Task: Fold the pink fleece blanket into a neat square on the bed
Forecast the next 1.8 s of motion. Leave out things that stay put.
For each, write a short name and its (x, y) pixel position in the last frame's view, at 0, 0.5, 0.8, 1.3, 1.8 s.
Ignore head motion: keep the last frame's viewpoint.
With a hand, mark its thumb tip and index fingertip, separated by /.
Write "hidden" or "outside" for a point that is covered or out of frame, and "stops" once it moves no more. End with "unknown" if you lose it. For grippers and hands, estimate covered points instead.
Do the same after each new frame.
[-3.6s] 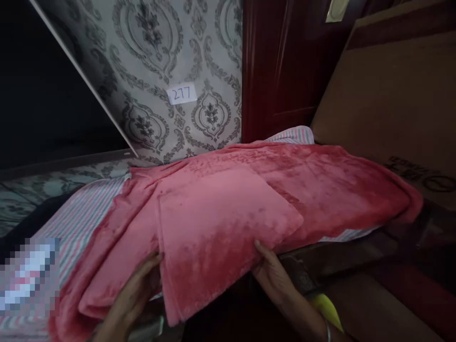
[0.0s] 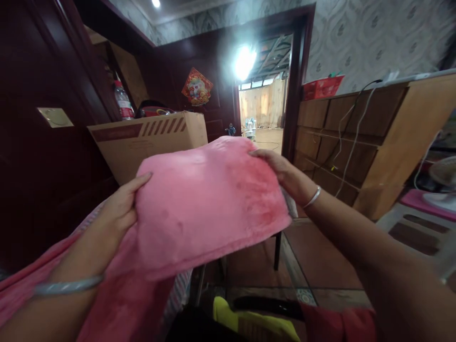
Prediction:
small folded pink fleece blanket: (210, 204) (258, 188) stops
left hand: (155, 176)/(161, 176) (220, 167)/(220, 168) (220, 168)/(220, 167) (224, 172)/(220, 176) (199, 193)/(197, 192)
right hand: (247, 155)/(243, 162) (283, 160)/(278, 163) (281, 161)/(277, 165) (280, 161)/(276, 158) (277, 150)/(275, 143)

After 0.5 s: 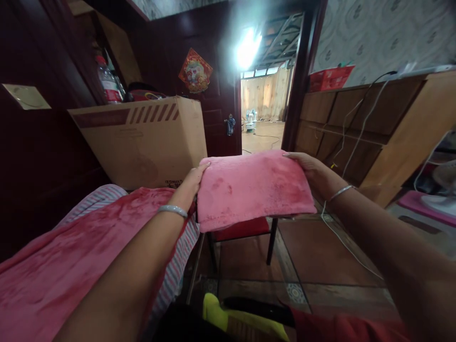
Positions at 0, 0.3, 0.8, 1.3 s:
left hand: (214, 163)/(214, 163) (214, 164)/(214, 162) (217, 169)/(214, 173) (190, 191)/(187, 190)
right hand: (284, 158)/(278, 161) (282, 159)/(277, 163) (280, 158)/(276, 155) (279, 147)/(276, 138)

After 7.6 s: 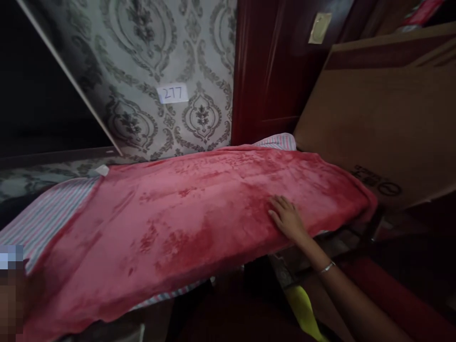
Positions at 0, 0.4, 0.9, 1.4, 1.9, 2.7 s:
large coral-pink fleece blanket: (214, 206) (212, 205) (212, 205) (212, 205) (223, 200) (227, 207)
right hand: (269, 210)/(267, 200) (268, 213)/(267, 201) (269, 211)/(268, 200) (274, 181)/(274, 173) (291, 146)/(288, 143) (280, 162)/(277, 164)

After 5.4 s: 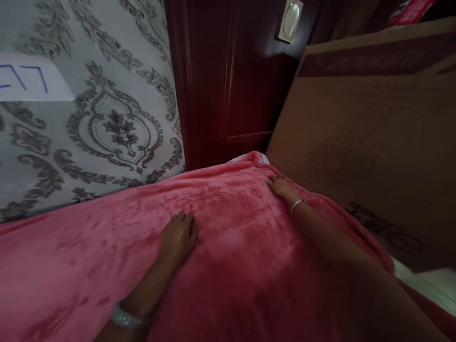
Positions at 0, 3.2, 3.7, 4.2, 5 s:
large coral-pink fleece blanket: (203, 252) (190, 245) (180, 256) (150, 297) (161, 316)
left hand: (192, 225)/(192, 227) outside outside unknown

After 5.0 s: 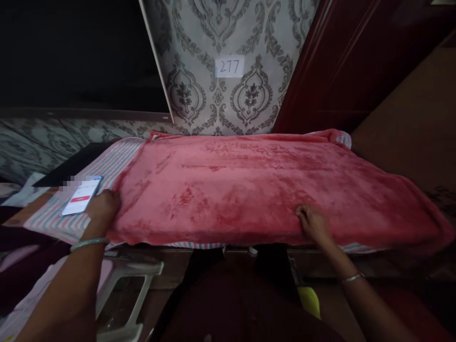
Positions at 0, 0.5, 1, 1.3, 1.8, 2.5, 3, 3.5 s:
large coral-pink fleece blanket: (249, 188) (248, 185) (253, 184) (249, 182) (237, 187) (231, 185) (236, 185) (239, 178)
left hand: (117, 193)/(110, 198) (108, 196)/(102, 202) (122, 184)/(117, 182) (142, 170)/(142, 166) (175, 168)/(176, 169) (170, 160)/(171, 161) (175, 162)/(176, 165) (150, 167)/(155, 168)

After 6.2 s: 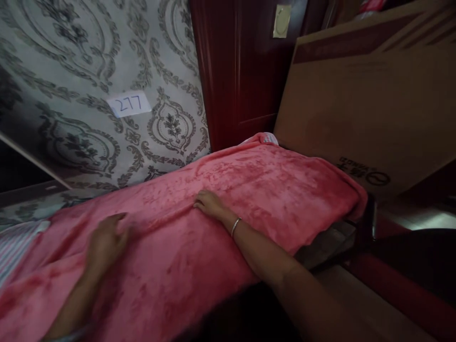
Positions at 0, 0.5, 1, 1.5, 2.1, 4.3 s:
large coral-pink fleece blanket: (182, 228) (195, 221) (204, 220) (206, 219) (208, 218) (208, 225)
left hand: (130, 225)/(130, 214) (184, 212)/(185, 214) (185, 211)/(185, 214) (182, 210)/(181, 212) (179, 210)/(179, 213) outside/(15, 301)
right hand: (194, 205)/(196, 207) (224, 182)/(221, 185) (266, 175)/(263, 177) (269, 170)/(267, 171) (278, 162)/(275, 166) unknown

